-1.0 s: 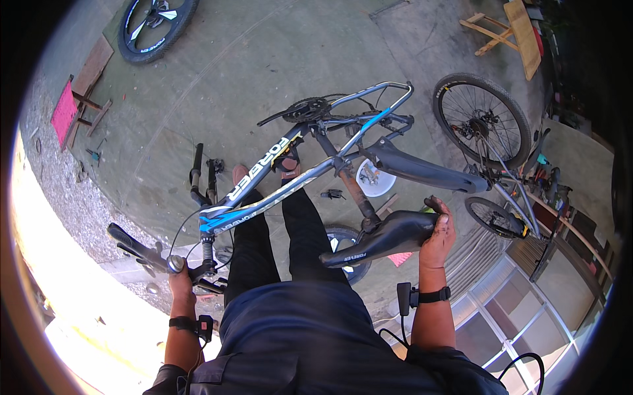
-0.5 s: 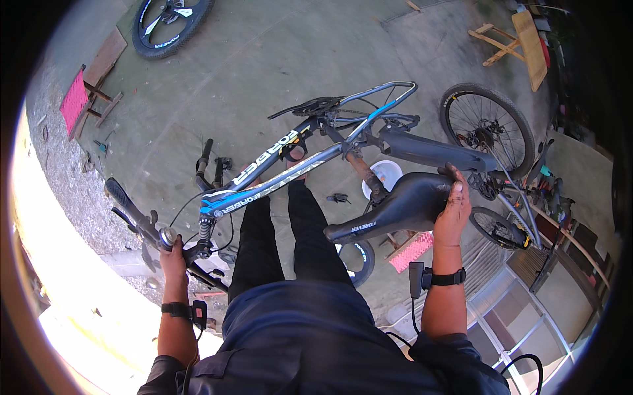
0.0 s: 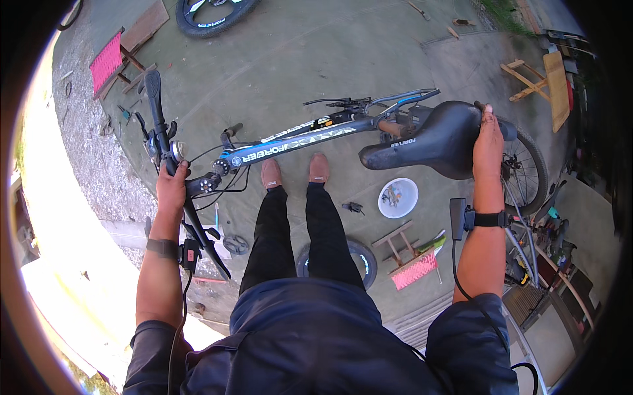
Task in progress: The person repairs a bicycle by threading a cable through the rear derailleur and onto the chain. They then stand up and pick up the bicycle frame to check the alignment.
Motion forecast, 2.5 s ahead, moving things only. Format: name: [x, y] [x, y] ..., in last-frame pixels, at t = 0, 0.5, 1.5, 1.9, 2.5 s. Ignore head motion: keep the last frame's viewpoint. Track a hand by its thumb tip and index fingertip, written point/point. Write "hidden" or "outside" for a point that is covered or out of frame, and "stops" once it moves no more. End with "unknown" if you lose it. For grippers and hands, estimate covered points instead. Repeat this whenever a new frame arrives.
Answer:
blue and silver bicycle frame with handlebar and saddle: [309, 139] [298, 144] [251, 158] [274, 150] [231, 124]
left hand: [184, 163]/[182, 163] [190, 161]/[186, 163] [207, 148]/[208, 144] [199, 154]/[201, 152] [219, 178]/[223, 162]
right hand: [490, 108]/[483, 107] [494, 108]/[487, 103] [198, 243]/[212, 210] [194, 222]/[217, 199] [160, 73]/[192, 51]

